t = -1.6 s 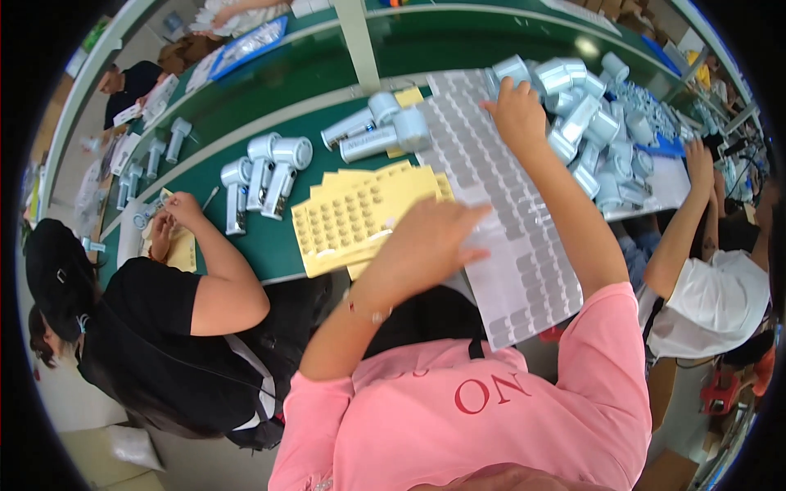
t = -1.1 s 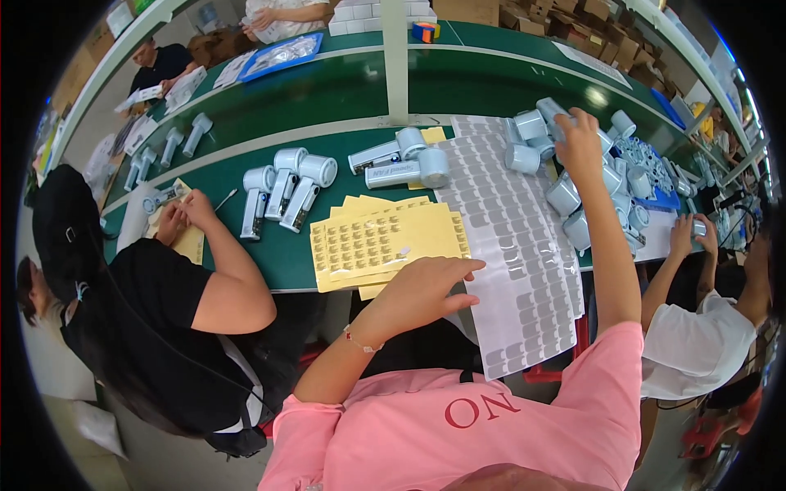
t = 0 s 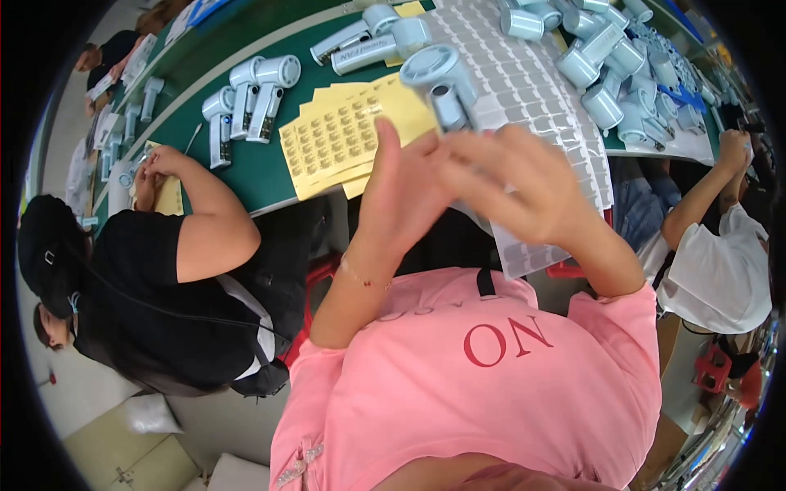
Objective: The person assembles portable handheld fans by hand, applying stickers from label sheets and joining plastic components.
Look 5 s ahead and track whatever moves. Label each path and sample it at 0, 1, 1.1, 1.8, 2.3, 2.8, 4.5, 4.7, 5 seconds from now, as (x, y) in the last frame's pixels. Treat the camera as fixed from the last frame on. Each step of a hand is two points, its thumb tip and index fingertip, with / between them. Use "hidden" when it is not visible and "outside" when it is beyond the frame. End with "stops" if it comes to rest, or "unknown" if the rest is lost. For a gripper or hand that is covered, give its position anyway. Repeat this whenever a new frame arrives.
light blue handheld fan: (445, 93) (396, 122) (385, 117) (365, 135) (364, 133) (364, 136) (360, 141) stops
small gray sticker: hidden hidden hidden (422, 184) (407, 179) hidden (408, 180) stops
left hand: (398, 119)/(434, 110) (383, 112)/(420, 117) (370, 99)/(410, 106) (349, 110)/(373, 109) (344, 108)/(373, 106) (351, 112)/(382, 103) (349, 116)/(381, 109) stops
right hand: (475, 179)/(458, 158) (524, 263)/(516, 255) (532, 265)/(526, 256) (438, 187)/(433, 172) (417, 185)/(417, 170) unknown

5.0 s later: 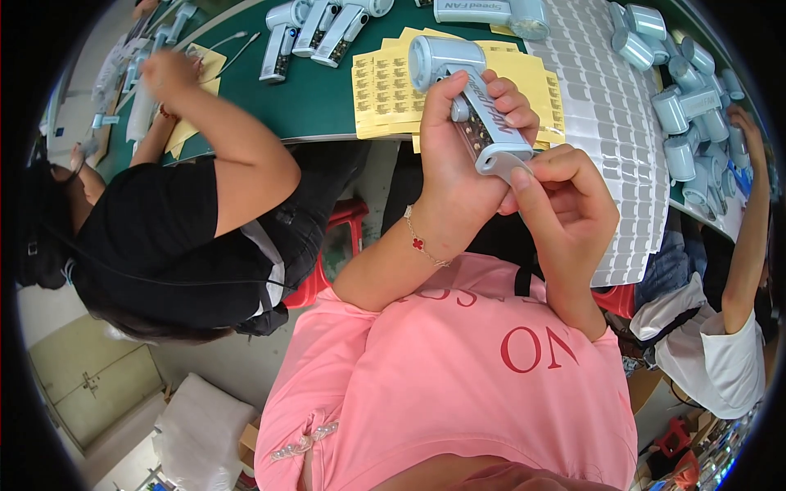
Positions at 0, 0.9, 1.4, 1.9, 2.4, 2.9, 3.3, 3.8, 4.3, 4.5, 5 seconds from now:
light blue handheld fan: (472, 102) (481, 104) (462, 20) (495, 39) stops
light blue handheld fan: (642, 21) (642, 21) (642, 21) (642, 21) (643, 12) (560, 123) (592, 117) (511, 118) (529, 133) (521, 120) (477, 96)
small gray sticker: (507, 164) (494, 181) hidden hidden hidden hidden hidden hidden hidden hidden hidden
left hand: (461, 73)/(490, 77) (463, 78)/(491, 81) (452, 52)/(434, 10) (474, 53)/outside (498, 117)/(504, 68) (581, 129)/(583, 77) (561, 151)/(529, 39) (515, 90)/(545, 108) (536, 109)/(550, 122) (520, 88)/(542, 106) (455, 54)/(504, 63)
right hand: (515, 176)/(526, 170) (509, 165)/(540, 127) (631, 186)/(638, 165) (669, 134)/(675, 125) (633, 20)/(644, 4) (544, 192)/(602, 135) (570, 148)/(612, 83) (616, 219)/(614, 201) (610, 226)/(605, 201) (614, 231)/(608, 212) (599, 215)/(611, 188)

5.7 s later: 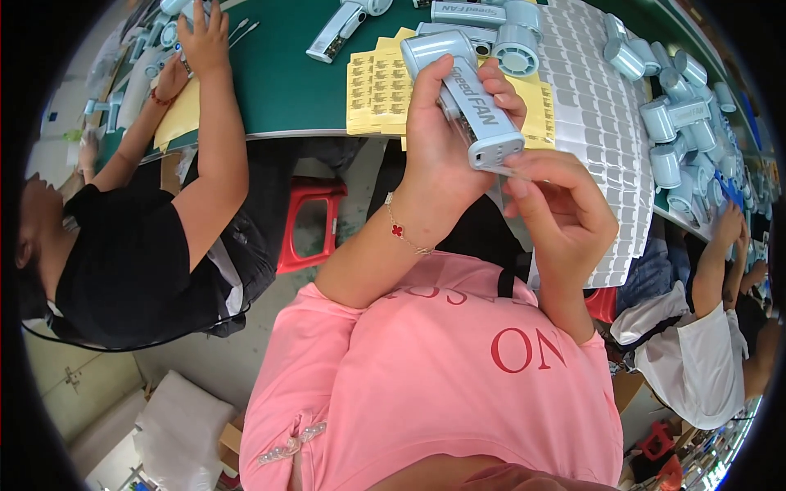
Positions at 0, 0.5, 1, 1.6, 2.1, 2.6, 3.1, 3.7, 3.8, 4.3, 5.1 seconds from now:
light blue handheld fan: (463, 98) (467, 99) (471, 98) (468, 100) (465, 102) (464, 103) (449, 95) outside outside outside outside
right hand: (512, 181)/(519, 161) (514, 172)/(518, 157) (510, 173)/(519, 159) (507, 174)/(518, 158) (502, 176)/(514, 161) (503, 176)/(514, 164) (499, 165)/(535, 143) (608, 165)/(607, 146) (629, 177)/(633, 156) (649, 201)/(660, 182) (614, 29)/(634, 23)

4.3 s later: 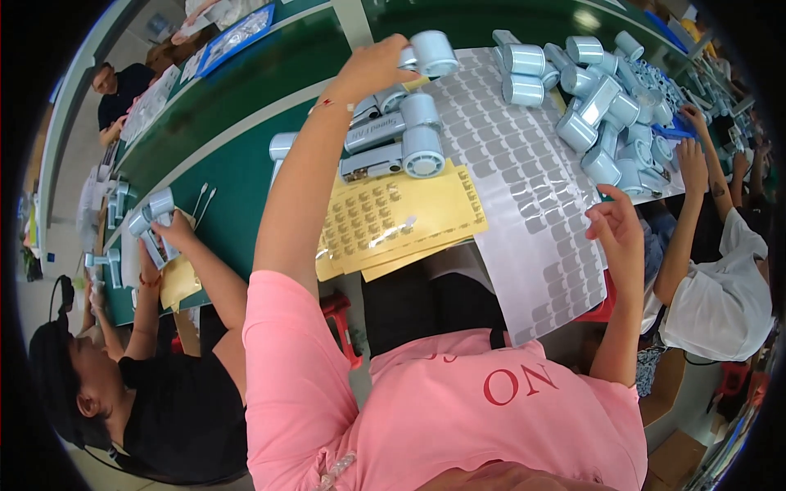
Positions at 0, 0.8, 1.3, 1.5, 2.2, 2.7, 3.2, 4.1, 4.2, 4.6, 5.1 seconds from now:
light blue handheld fan: (420, 55) (419, 75) (425, 89) stops
light blue handheld fan: (519, 55) (510, 42) (484, 163) (518, 225) (434, 216) (421, 224) (387, 223) (378, 235) stops
small gray sticker: hidden hidden hidden hidden hidden hidden (567, 292) (417, 279) stops
left hand: (415, 76)/(404, 49) (409, 90)/(413, 51) (522, 205)/(509, 162) (517, 223)/(500, 176) (417, 196)/(456, 196) (412, 199)/(446, 198) (376, 199)/(412, 183) (353, 205)/(390, 186) stops
right hand: (593, 214)/(597, 188) (502, 58)/(517, 38) (512, 244)/(534, 176) (494, 238)/(520, 176) (548, 316)/(535, 306) (551, 317)/(544, 308) (566, 293)/(568, 277) (428, 285)/(426, 273) stops

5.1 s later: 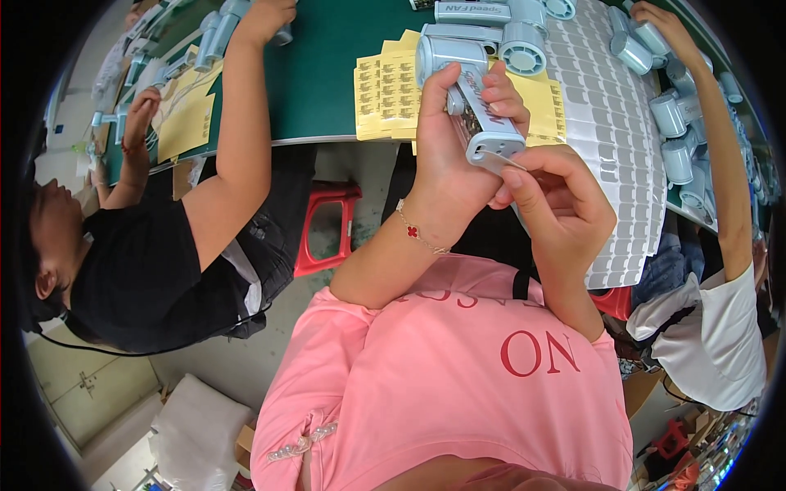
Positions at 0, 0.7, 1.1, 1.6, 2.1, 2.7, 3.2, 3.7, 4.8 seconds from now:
light blue handheld fan: (470, 99) (468, 100) (468, 102) (459, 107) outside (370, 12) stops
light blue handheld fan: hidden (641, 25) (641, 25) (641, 25) (641, 25) (631, 14) (598, 118) (542, 91) (502, 119)
small gray sticker: (500, 162) (502, 162) (501, 164) (483, 174) hidden hidden hidden hidden hidden
left hand: (447, 62)/(496, 61) (447, 64)/(495, 60) (451, 70)/(498, 63) (438, 72)/(486, 65) (391, 4)/(343, 3) (429, 36)/outside (592, 131)/(599, 90) (534, 91)/(550, 96) (521, 101)/(531, 115)
right hand: (505, 174)/(514, 159) (510, 174)/(517, 159) (507, 175)/(516, 160) (506, 163)/(543, 117) (646, 185)/(648, 164) (617, 17)/(636, 6) (599, 189)/(634, 131) (555, 169)/(554, 143) (556, 292)/(553, 281)

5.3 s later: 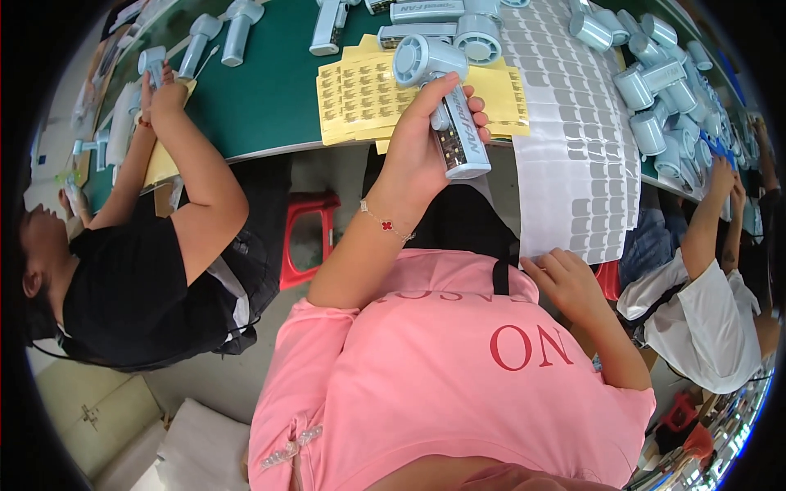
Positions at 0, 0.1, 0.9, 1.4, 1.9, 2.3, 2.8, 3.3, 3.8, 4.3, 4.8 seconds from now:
light blue handheld fan: (447, 106) (446, 105) (429, 94) (444, 96) (445, 98) (445, 99) (447, 103) (447, 106) (443, 108) (435, 112) (440, 113)
small gray sticker: hidden hidden (484, 167) (472, 150) (474, 148) (475, 147) (476, 151) (475, 151) (478, 152) (472, 162) (447, 167)
left hand: (449, 75)/(471, 89) (444, 73)/(469, 87) (412, 65)/(453, 74) (427, 64)/(469, 77) (424, 66)/(470, 75) (426, 68)/(473, 76) (432, 73)/(475, 79) (433, 78)/(475, 84) (428, 79)/(470, 83) (422, 83)/(459, 88) (425, 79)/(470, 93)
right hand: (545, 282)/(532, 263) (546, 284)/(535, 266) (501, 174)/(500, 155) (488, 154)/(487, 139) (486, 154)/(491, 140) (487, 155)/(490, 139) (487, 158)/(493, 145) (487, 154)/(495, 145) (483, 155)/(493, 146) (497, 153)/(520, 126) (459, 170)/(463, 123)

